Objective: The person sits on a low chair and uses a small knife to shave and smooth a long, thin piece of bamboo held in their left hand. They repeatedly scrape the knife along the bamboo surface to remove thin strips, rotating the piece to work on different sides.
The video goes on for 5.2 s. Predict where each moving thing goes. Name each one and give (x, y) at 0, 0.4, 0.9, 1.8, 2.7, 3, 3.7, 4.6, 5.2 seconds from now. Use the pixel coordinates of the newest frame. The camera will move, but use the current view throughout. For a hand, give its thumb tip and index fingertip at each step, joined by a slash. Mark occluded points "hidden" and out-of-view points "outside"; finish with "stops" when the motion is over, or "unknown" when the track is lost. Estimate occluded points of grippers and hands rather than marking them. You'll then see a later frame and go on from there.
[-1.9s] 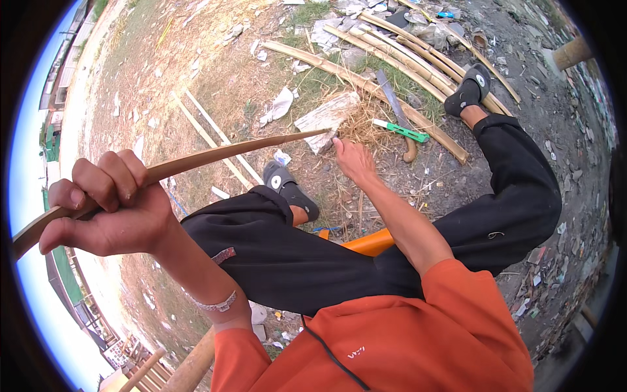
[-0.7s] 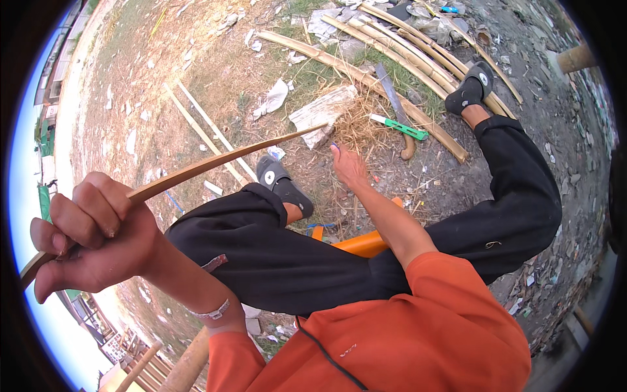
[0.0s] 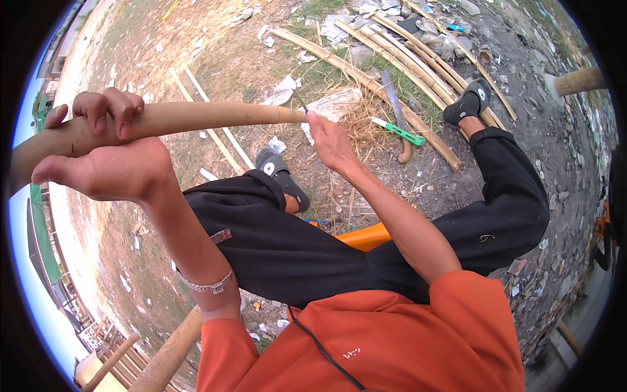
long flat bamboo strip: (186, 116) (190, 125) (185, 127) (178, 121) (166, 124) (169, 119) (177, 120) (185, 118) (199, 112)
small blue-handled knife: (307, 111) (303, 126) (305, 130) (314, 123) (313, 126) (315, 127) (316, 119) (325, 123) (335, 127)
left hand: (34, 192)/(73, 100) (35, 218)/(80, 143) (37, 217)/(80, 140) (34, 219)/(79, 131) (39, 212)/(85, 123) (39, 208)/(85, 120) (36, 214)/(85, 128) (36, 214)/(85, 130) (30, 215)/(77, 140)
right hand: (312, 112)/(314, 135) (311, 132)/(320, 158) (311, 126)/(321, 150) (319, 128)/(327, 155) (316, 133)/(323, 157) (319, 134)/(325, 156) (322, 126)/(327, 149) (332, 128)/(338, 148) (337, 128)/(343, 141)

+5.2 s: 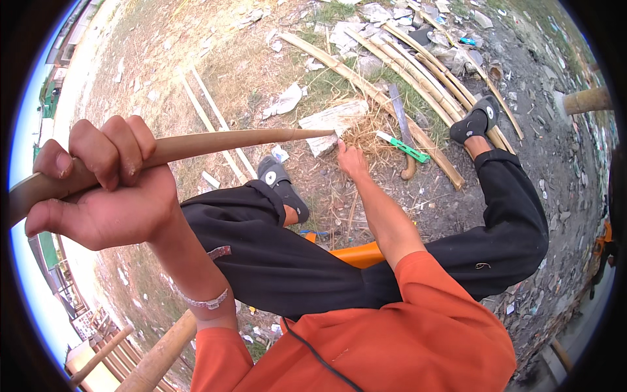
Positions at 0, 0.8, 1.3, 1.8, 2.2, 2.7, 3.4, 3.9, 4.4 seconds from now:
long flat bamboo strip: (191, 145) (181, 168) (187, 160) (188, 161) (195, 155) (194, 156) (184, 158) (190, 156) (184, 149)
small blue-handled knife: (338, 139) (312, 142) (307, 146) (325, 146) (328, 142) (332, 143) (328, 148) (339, 141) (326, 134)
left hand: (34, 246)/(72, 179) (44, 246)/(87, 195) (42, 241)/(85, 188) (43, 247)/(87, 197) (41, 245)/(85, 189) (40, 243)/(81, 188) (37, 244)/(79, 197) (36, 245)/(83, 195) (41, 219)/(84, 176)
right hand: (340, 141)/(346, 153) (318, 147)/(327, 167) (314, 148)/(320, 169) (325, 148)/(329, 169) (325, 148)/(329, 164) (330, 145)/(333, 161) (334, 148)/(336, 161) (340, 143)/(348, 155) (332, 138)/(333, 161)

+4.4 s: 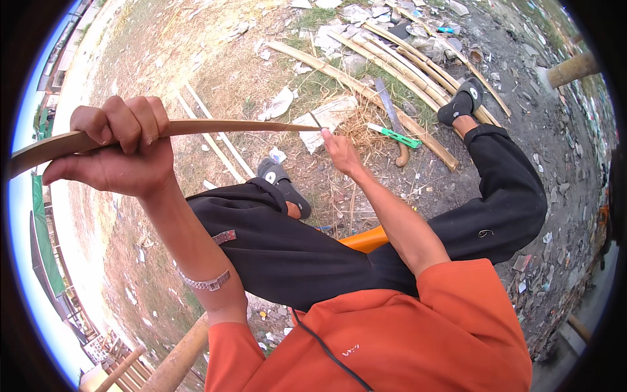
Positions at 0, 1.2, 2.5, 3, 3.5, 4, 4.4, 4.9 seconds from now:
long flat bamboo strip: (194, 126) (194, 129) (198, 132) (193, 120) (195, 118) (192, 113) (191, 117) (90, 111)
small blue-handled knife: (320, 127) (323, 137) (337, 161) (325, 135) (322, 134) (329, 132) (331, 134) (341, 133)
left hand: (50, 191)/(100, 147) (49, 197)/(104, 151) (48, 202)/(105, 149) (45, 188)/(103, 130) (46, 181)/(104, 132) (46, 174)/(105, 123) (48, 173)/(110, 121) (56, 161)/(117, 110)
right hand: (326, 130)/(330, 153) (324, 138)/(327, 155) (344, 153)/(349, 165) (327, 134)/(328, 151) (326, 133)/(330, 148) (331, 133)/(338, 148) (334, 134)/(341, 146) (342, 134)/(351, 147)

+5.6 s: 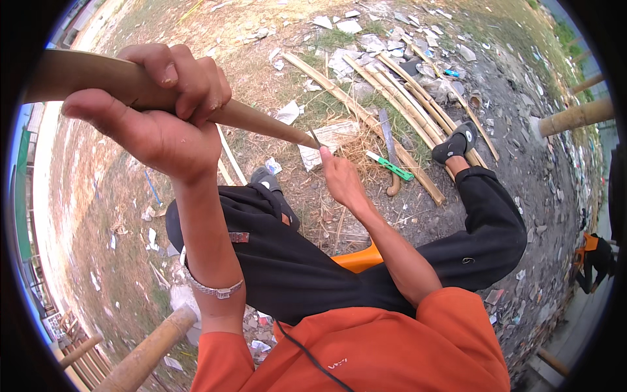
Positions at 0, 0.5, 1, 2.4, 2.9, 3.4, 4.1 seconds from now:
long flat bamboo strip: (235, 114) (238, 117) (238, 115) (249, 113) (229, 115) (234, 131) (134, 97)
small blue-handled knife: (318, 144) (320, 155) (328, 159) (331, 159) (331, 150) (320, 151) (317, 152)
left hand: (64, 130)/(166, 81) (58, 148)/(147, 100) (57, 147)/(149, 99) (60, 120)/(147, 109) (59, 132)/(142, 100) (63, 147)/(158, 98) (72, 134)/(170, 94)
right hand: (323, 148)/(328, 177) (322, 157)/(324, 181) (327, 159)/(329, 180) (332, 160)/(333, 174) (334, 150)/(338, 169) (323, 157)/(327, 181) (321, 156)/(324, 178)

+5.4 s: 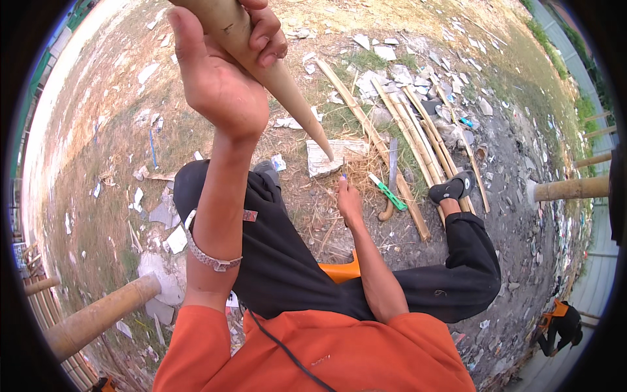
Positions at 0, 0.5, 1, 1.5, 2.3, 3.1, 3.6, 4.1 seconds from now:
long flat bamboo strip: (269, 72) (289, 89) (325, 114) (338, 124) (333, 122) (320, 118) (320, 117) (327, 123)
small blue-handled knife: (345, 174) (331, 152) (328, 151) (333, 155) (333, 162) (326, 152) stops
left hand: (157, 22)/(249, 4) (197, 20)/(271, 32) (183, 49)/(275, 54) (165, 74)/(295, 71) (193, 52)/(274, 71) (150, 68)/(265, 71) (141, 77)/(253, 84) (145, 87)/(261, 95)
right hand: (343, 176)/(339, 190) (337, 155)/(327, 179) (333, 156)/(326, 177) (337, 158)/(330, 179) (335, 169)/(329, 188) (333, 159)/(326, 177) (337, 152)/(323, 176) (334, 156)/(322, 181)

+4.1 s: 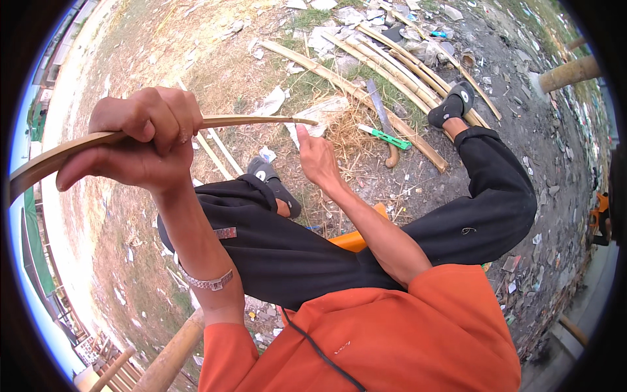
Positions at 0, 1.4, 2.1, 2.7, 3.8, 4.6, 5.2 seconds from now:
long flat bamboo strip: (214, 121) (215, 127) (195, 130) (202, 135) (202, 127) (227, 128) (209, 140)
small blue-handled knife: (296, 124) (298, 130) (298, 125) (307, 128) (339, 138) (320, 145) (304, 135)
left hand: (63, 200)/(136, 142) (69, 222)/(142, 164) (67, 205)/(126, 157) (68, 223)/(137, 167) (64, 215)/(128, 154) (79, 249)/(148, 171) (79, 167)/(126, 165)
right hand: (302, 128)/(306, 156) (302, 132)/(305, 160) (301, 124)/(307, 152) (310, 128)/(318, 154) (337, 142)/(343, 145) (323, 155)/(330, 158) (306, 147)/(311, 149)

